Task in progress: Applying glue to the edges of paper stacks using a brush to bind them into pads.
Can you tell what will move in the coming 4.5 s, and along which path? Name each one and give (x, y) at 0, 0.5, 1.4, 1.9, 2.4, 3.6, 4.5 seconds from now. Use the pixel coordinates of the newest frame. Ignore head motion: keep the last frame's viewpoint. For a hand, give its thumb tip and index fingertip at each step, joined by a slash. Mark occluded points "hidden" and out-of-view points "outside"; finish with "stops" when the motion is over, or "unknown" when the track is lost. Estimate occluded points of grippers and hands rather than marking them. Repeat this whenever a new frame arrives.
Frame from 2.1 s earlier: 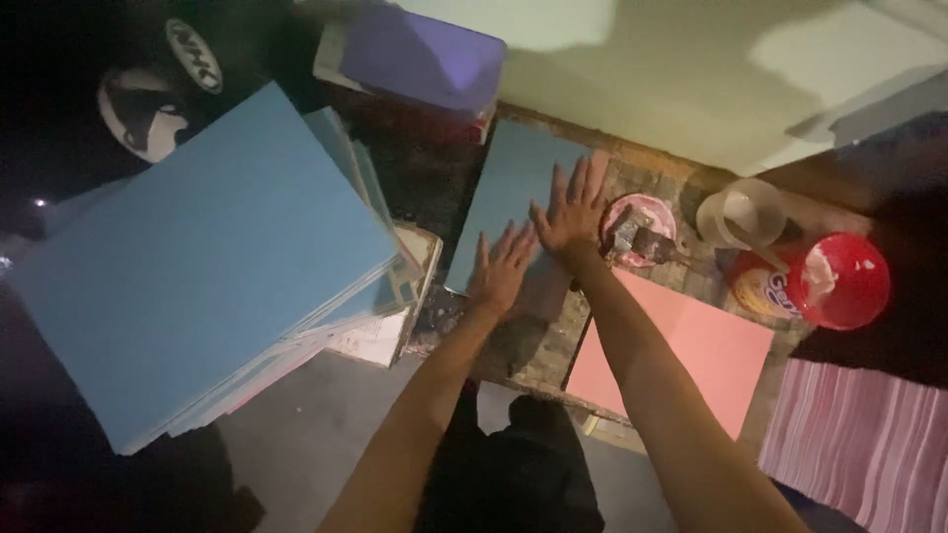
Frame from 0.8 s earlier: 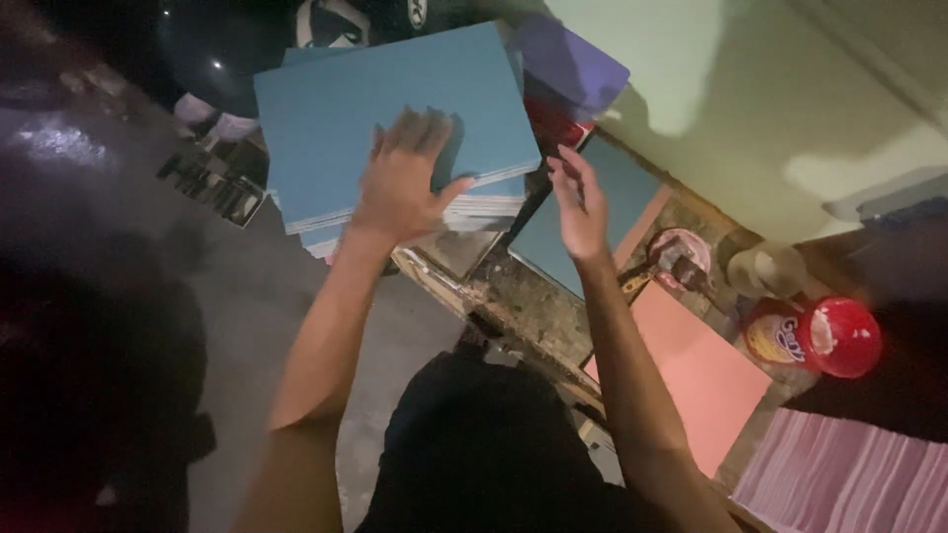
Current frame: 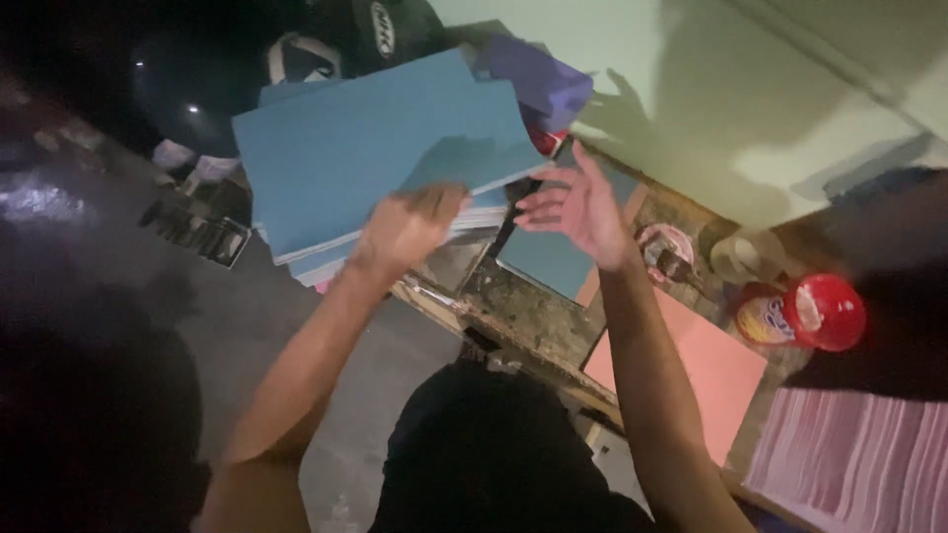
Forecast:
thin stack of blue paper: (388, 160) (441, 192) (538, 221) (634, 224) (685, 221) (649, 350) (651, 355)
left hand: (458, 200)/(456, 201) (494, 246)/(502, 233) (581, 303)/(595, 265) (597, 218)/(542, 190) (605, 219)/(594, 185) (606, 342)/(597, 311) (621, 374)/(627, 327)
right hand: (579, 146)/(531, 176) (590, 203)/(582, 197) (649, 229)/(653, 219) (755, 249)/(765, 235) (864, 272)/(841, 255) (722, 408)/(731, 391) (733, 409)/(745, 413)

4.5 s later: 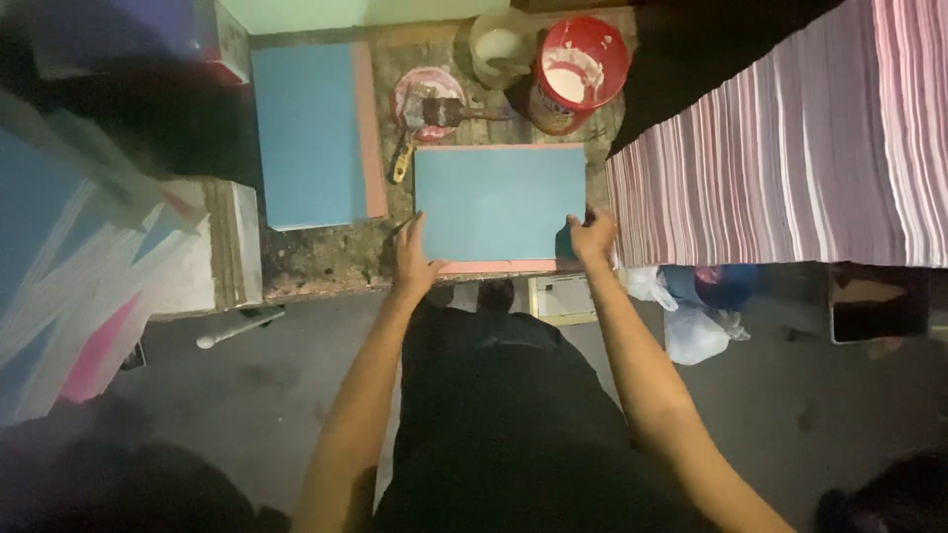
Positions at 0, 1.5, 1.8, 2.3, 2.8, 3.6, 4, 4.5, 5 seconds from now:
left hand: (446, 259)/(421, 213) (441, 157)/(432, 133) (443, 157)/(439, 134) (447, 173)/(435, 137) (456, 254)/(422, 219) (459, 254)/(441, 225) (484, 251)/(488, 224) (485, 254)/(488, 223) (421, 183)/(398, 163)
right hand: (570, 216)/(585, 210) (568, 214)/(597, 193) (567, 213)/(595, 194) (570, 219)/(602, 199) (578, 228)/(598, 211) (571, 254)/(584, 226) (549, 262)/(552, 234) (533, 220)/(530, 196) (512, 124)/(503, 97)

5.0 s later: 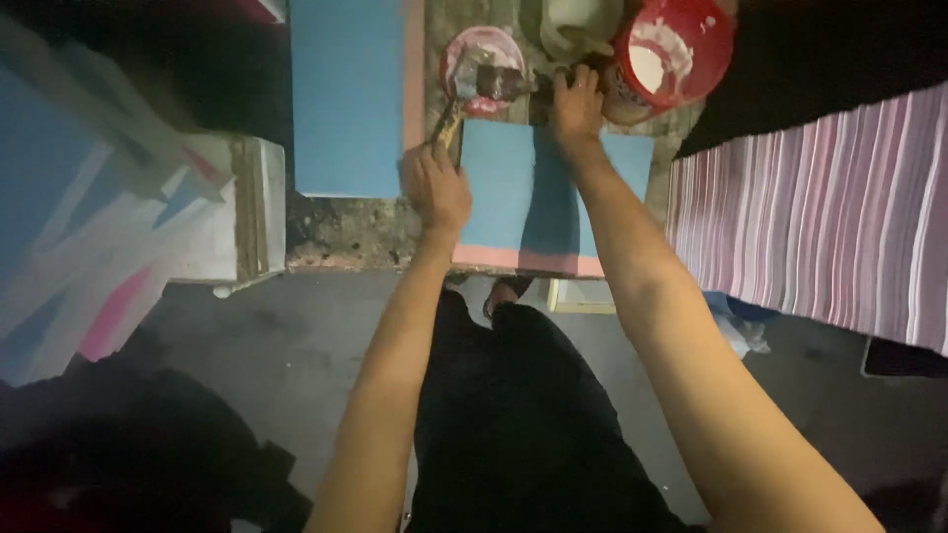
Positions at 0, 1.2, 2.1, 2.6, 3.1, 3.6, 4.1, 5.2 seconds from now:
brown-handled glue brush: (521, 84) (510, 74) (500, 44) (473, 60) (489, 39) (478, 28) (471, 38) (487, 24)
yellow-handled scraper: (450, 118) (454, 96) (444, 97) (433, 104) (437, 99) (429, 95) (418, 88) (419, 84)
left hand: (460, 166)/(439, 141) (448, 123)/(455, 128) (443, 126)/(447, 123) (443, 118)/(444, 125) (445, 118)/(444, 124) (439, 121)/(442, 120) (439, 123)/(445, 131) (428, 105)/(426, 122)
right hand: (569, 108)/(564, 75) (512, 68)/(529, 71) (491, 34)/(512, 23) (458, 53)/(469, 32) (506, 24)/(517, 27) (497, 25)/(511, 27) (478, 28)/(486, 21) (494, 5)/(514, 11)

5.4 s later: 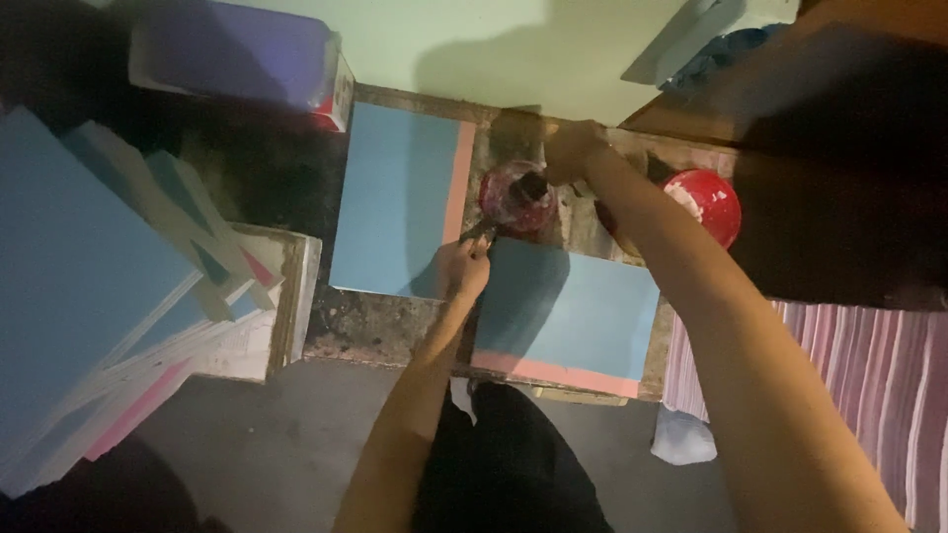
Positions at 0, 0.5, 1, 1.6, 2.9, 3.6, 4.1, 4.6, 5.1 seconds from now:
brown-handled glue brush: (544, 178) (520, 197) (521, 195) (547, 200) (524, 202) (549, 171) (585, 254) (561, 362) (494, 376)
left hand: (484, 241)/(483, 241) (493, 249)/(488, 252) (484, 240)/(486, 241) (488, 237)/(487, 232) (491, 245)/(492, 246) (489, 244)/(487, 246) (490, 255)/(479, 228) (493, 325)/(527, 291) (486, 317)/(522, 293)
right hand: (545, 175)/(566, 167) (519, 190)/(536, 184) (543, 196)/(551, 208) (558, 203)/(568, 215) (535, 197)/(541, 207) (568, 180)/(577, 180) (604, 273)/(595, 273) (566, 388)/(573, 386) (504, 388)/(519, 390)

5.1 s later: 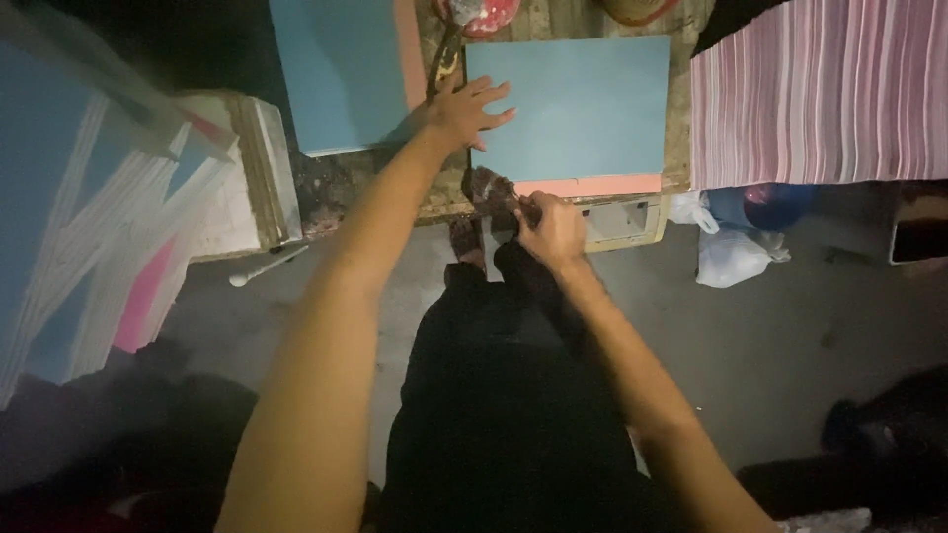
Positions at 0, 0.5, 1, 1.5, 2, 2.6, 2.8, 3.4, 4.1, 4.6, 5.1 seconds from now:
brown-handled glue brush: (501, 198) (563, 194) (499, 194) (669, 194) (588, 205) (673, 199) (612, 199) (673, 193) (644, 195) (653, 197) (639, 197)
right hand: (513, 206)/(531, 208) (571, 206)/(579, 200) (525, 212)/(520, 202) (664, 226)/(674, 218) (591, 231)/(593, 229) (671, 211)/(665, 223) (611, 223)/(610, 223) (660, 225)/(670, 219) (634, 221)/(635, 219) (645, 222)/(648, 221) (637, 222)/(634, 222)

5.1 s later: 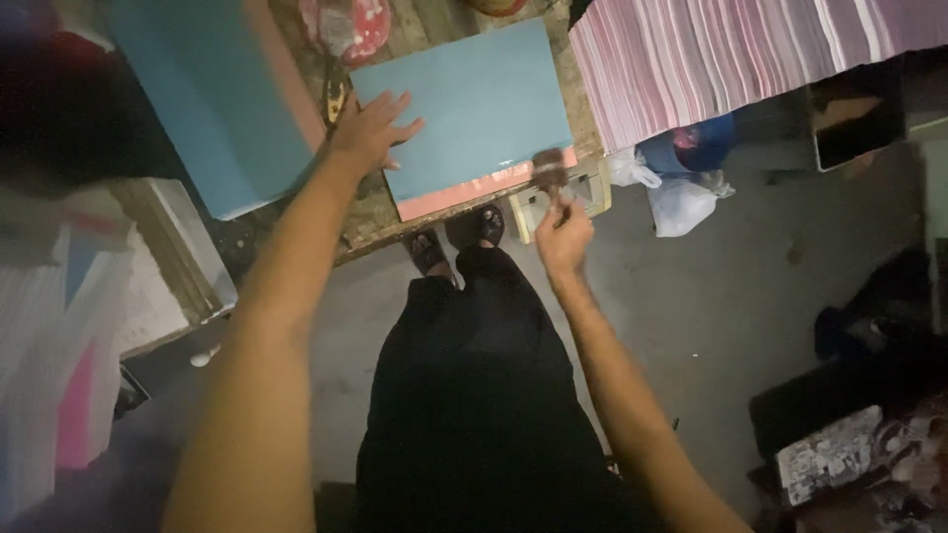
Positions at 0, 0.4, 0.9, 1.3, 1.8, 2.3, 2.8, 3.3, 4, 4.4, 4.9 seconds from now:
brown-handled glue brush: (551, 179) (430, 219) (467, 199) (535, 174) (417, 219) (412, 221) (434, 208) (546, 183) (458, 204) (440, 208) (548, 183)
right hand: (555, 203)/(554, 204) (446, 242)/(444, 234) (487, 246)/(475, 215) (551, 195)/(549, 186) (416, 262)/(426, 226) (430, 242)/(433, 231) (456, 232)/(452, 226) (559, 211)/(559, 202) (486, 203)/(472, 193) (453, 208)/(443, 193) (576, 194)/(574, 178)

